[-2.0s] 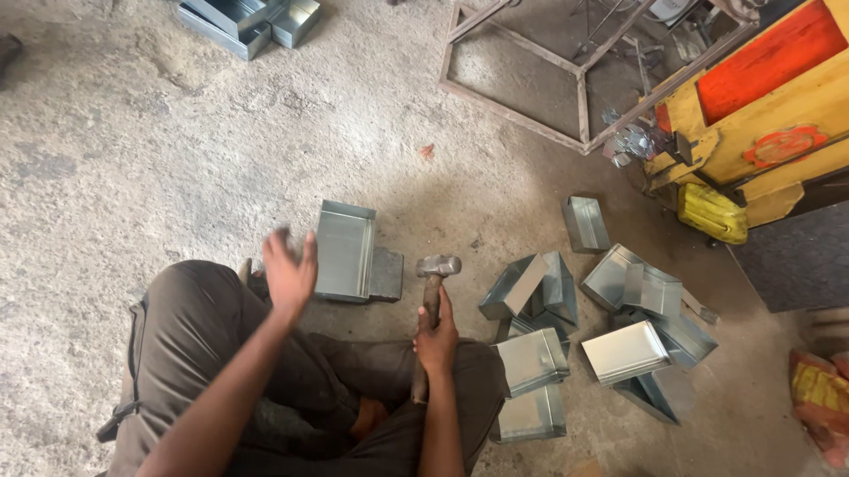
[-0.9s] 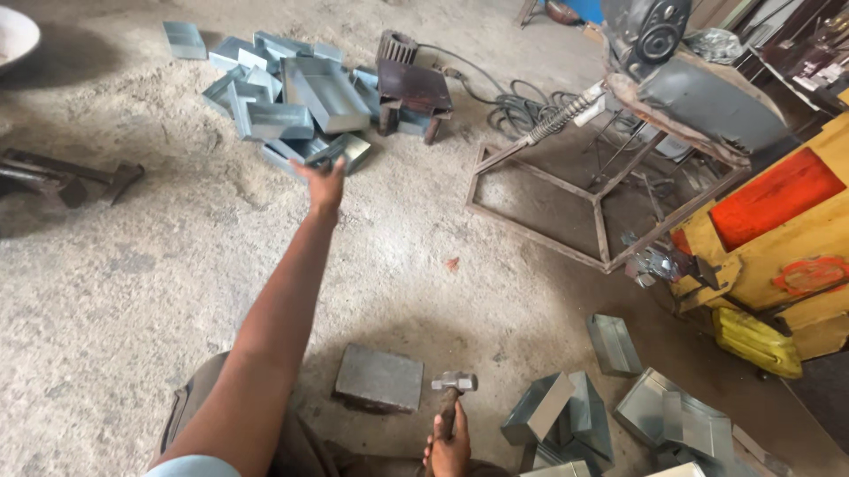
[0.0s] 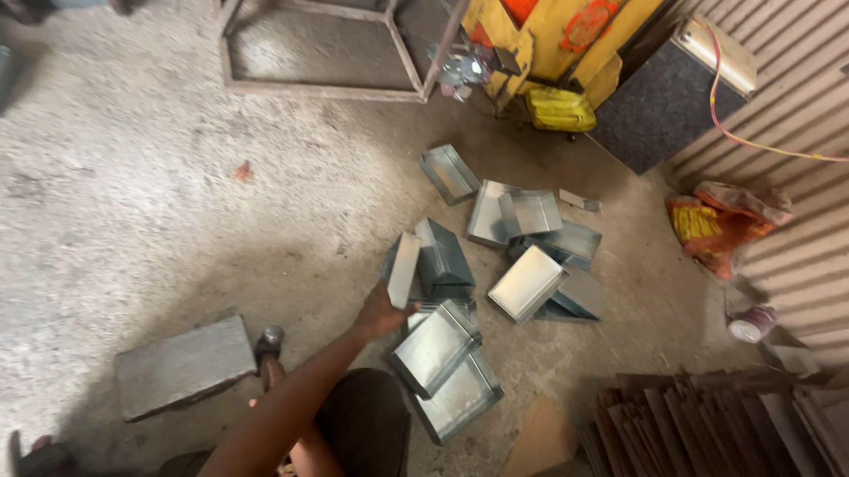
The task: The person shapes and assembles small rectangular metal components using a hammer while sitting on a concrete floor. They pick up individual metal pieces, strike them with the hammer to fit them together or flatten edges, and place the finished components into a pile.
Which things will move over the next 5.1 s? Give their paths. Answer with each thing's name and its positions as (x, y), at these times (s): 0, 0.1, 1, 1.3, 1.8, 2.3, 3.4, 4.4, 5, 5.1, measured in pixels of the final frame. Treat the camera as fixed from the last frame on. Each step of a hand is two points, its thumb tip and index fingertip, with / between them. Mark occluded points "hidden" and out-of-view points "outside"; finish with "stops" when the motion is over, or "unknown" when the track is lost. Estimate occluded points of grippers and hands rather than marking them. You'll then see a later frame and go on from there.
wooden-handled hammer: (273, 374) (267, 373) (290, 392) (271, 386) (216, 390) (229, 387) (282, 381) (245, 401) (213, 411) (214, 417)
rectangular sheet-metal tray: (401, 269) (395, 264) (186, 366) (191, 354) (194, 327) (194, 330) (164, 352) (160, 349) (167, 325) (172, 327)
left hand: (416, 307)/(386, 279) (409, 295)/(378, 279) (126, 455)/(124, 434) (162, 368)/(118, 329) (160, 342)/(119, 306) (154, 345)/(117, 306) (101, 364)/(104, 363) (52, 377)/(20, 341) (70, 330)/(55, 317) (61, 326)/(40, 309)
right hand: (274, 423)/(281, 380) (276, 416)/(282, 376) (271, 393)/(288, 367) (255, 407)/(284, 357) (210, 413)/(218, 360) (213, 423)/(250, 362) (266, 403)/(295, 355) (229, 429)/(254, 372) (203, 443)/(229, 388) (205, 449)/(232, 393)

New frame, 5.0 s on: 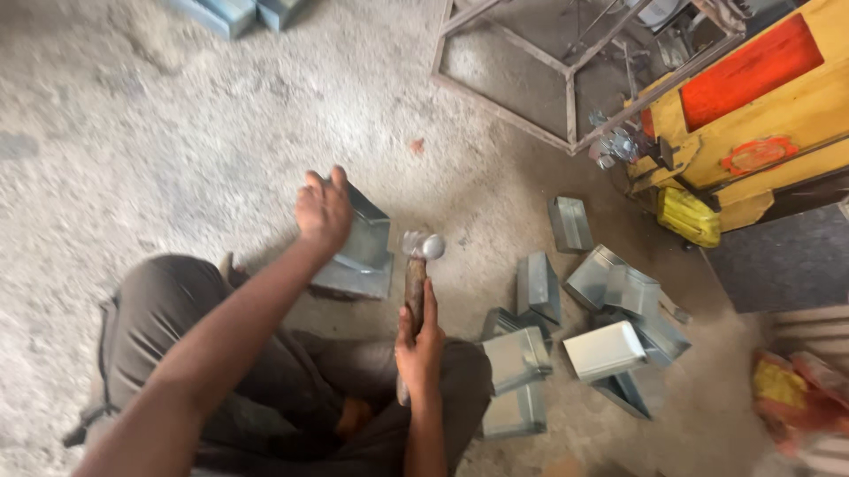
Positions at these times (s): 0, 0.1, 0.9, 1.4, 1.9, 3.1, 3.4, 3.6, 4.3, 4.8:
wooden-handled hammer: (415, 294) (423, 296) (432, 306) (458, 303) (437, 290) (408, 288) (455, 295) (464, 308) (415, 295) (407, 285)
rectangular sheet-metal tray: (350, 228) (354, 231) (337, 247) (358, 253) (371, 256) (353, 257) (350, 253) (379, 240) (346, 246) (345, 218)
left hand: (332, 199)/(328, 186) (330, 194)/(324, 176) (289, 231)/(288, 216) (312, 245)/(318, 224) (315, 262)/(319, 232) (325, 258)/(313, 229) (405, 254)/(419, 241) (373, 219)/(384, 185) (312, 232)/(292, 208) (325, 199)/(310, 163)
right hand: (404, 312)/(429, 284) (412, 315)/(439, 286) (421, 321)/(447, 292) (452, 325)/(476, 295) (426, 309)/(444, 279) (399, 308)/(427, 277) (442, 307)/(468, 289) (454, 314)/(477, 301) (405, 307)/(427, 283) (398, 298)/(424, 270)

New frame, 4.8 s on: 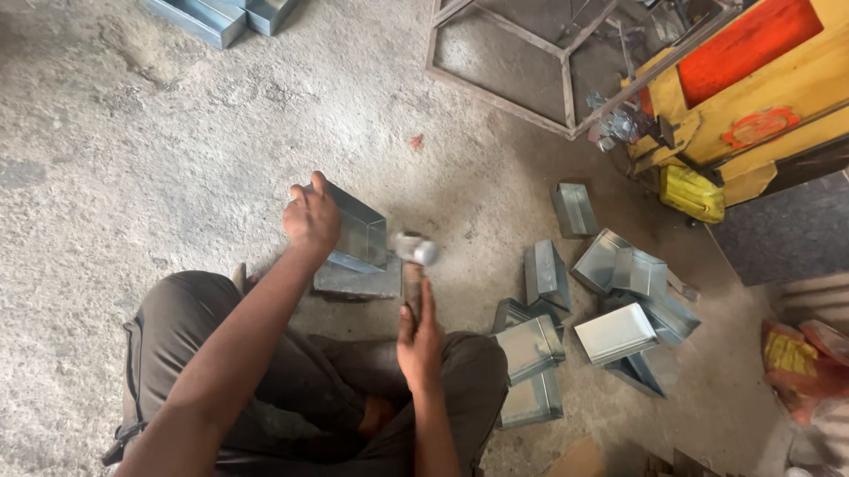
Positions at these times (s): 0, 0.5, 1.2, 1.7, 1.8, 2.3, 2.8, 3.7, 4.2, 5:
wooden-handled hammer: (413, 294) (432, 291) (454, 304) (426, 289) (446, 282) (416, 276) (363, 285) (459, 301) (450, 299) (464, 304)
rectangular sheet-metal tray: (345, 229) (338, 237) (342, 252) (340, 251) (353, 254) (365, 253) (368, 258) (321, 254) (346, 264) (369, 264)
left hand: (323, 212)/(306, 177) (296, 217)/(287, 191) (292, 251)/(303, 231) (295, 256)/(289, 229) (297, 264)/(292, 232) (316, 273)/(312, 243) (318, 272)/(315, 246) (371, 254)/(356, 228) (349, 259)/(342, 220) (316, 278)/(305, 251)
right hand: (404, 307)/(429, 278) (422, 310)/(449, 281) (447, 319)/(474, 286) (421, 303)/(442, 269) (435, 305)/(465, 273) (401, 301)/(434, 267) (353, 298)/(376, 262) (448, 308)/(475, 288) (441, 315)/(470, 283) (439, 321)/(507, 294)

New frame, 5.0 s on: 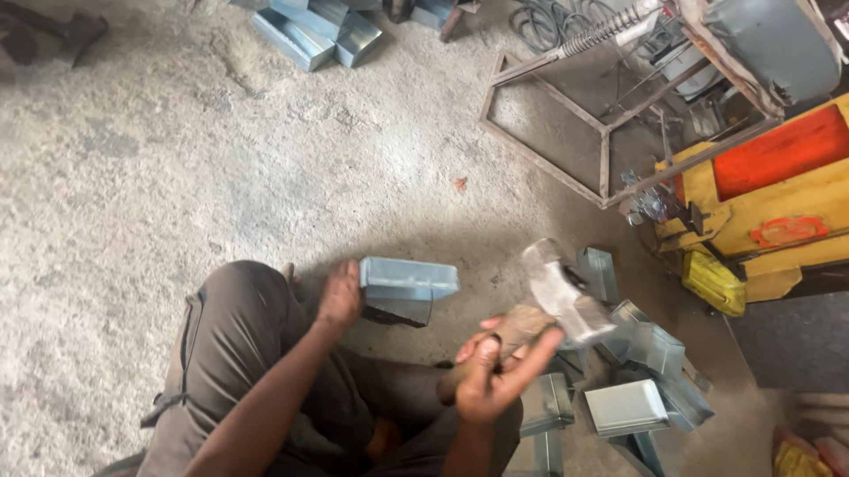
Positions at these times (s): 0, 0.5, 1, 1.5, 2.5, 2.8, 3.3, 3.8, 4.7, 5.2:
wooden-handled hammer: (517, 334) (427, 313) (449, 315) (513, 324) (485, 306) (480, 313) (494, 322) (425, 280) (421, 294) (447, 300)
left hand: (356, 282)/(351, 254) (363, 291)/(360, 266) (358, 285)/(360, 263) (392, 257)/(400, 242) (404, 263)/(406, 254) (404, 265)/(406, 254) (369, 288)/(370, 264) (370, 286)/(370, 273) stops
right hand: (491, 345)/(560, 333) (405, 317)/(433, 288) (435, 318)/(463, 293) (497, 332)/(532, 303) (478, 315)/(506, 281) (466, 327)/(492, 288) (480, 343)/(509, 305) (423, 295)/(435, 250) (412, 308)/(431, 269) (436, 317)/(461, 285)

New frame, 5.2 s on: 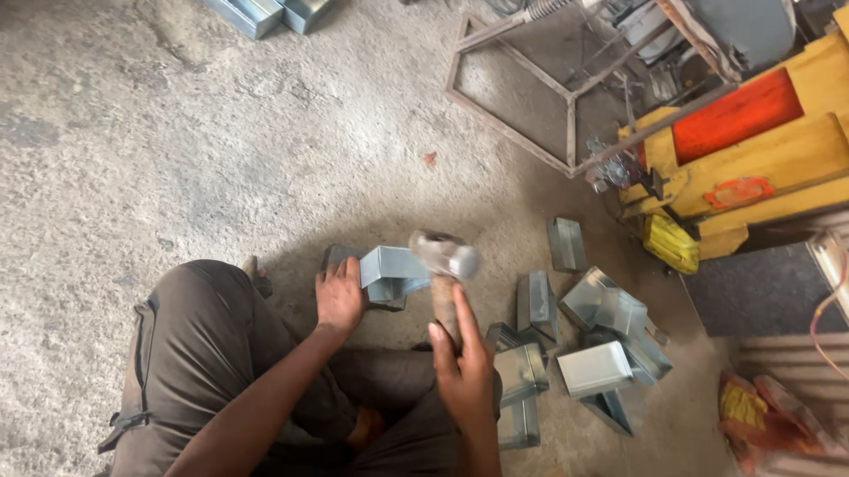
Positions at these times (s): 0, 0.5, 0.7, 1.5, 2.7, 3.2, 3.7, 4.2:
wooden-handled hammer: (444, 305) (440, 304) (467, 308) (463, 323) (515, 329) (451, 310) (446, 309) (438, 327)
rectangular sheet-metal tray: (394, 273) (392, 274) (394, 274) (389, 274) (363, 273) stops
left hand: (355, 279)/(353, 268) (357, 285)/(354, 269) (357, 281)/(353, 265) (354, 275)/(351, 262) (365, 273)/(370, 258) (370, 268)/(373, 256) stops
right hand: (434, 323)/(458, 288) (431, 313)/(459, 281) (456, 328)/(484, 291) (455, 336)/(478, 304) (502, 345)/(538, 315) (438, 317)/(464, 282) (441, 315)/(473, 283) (429, 336)/(451, 306)

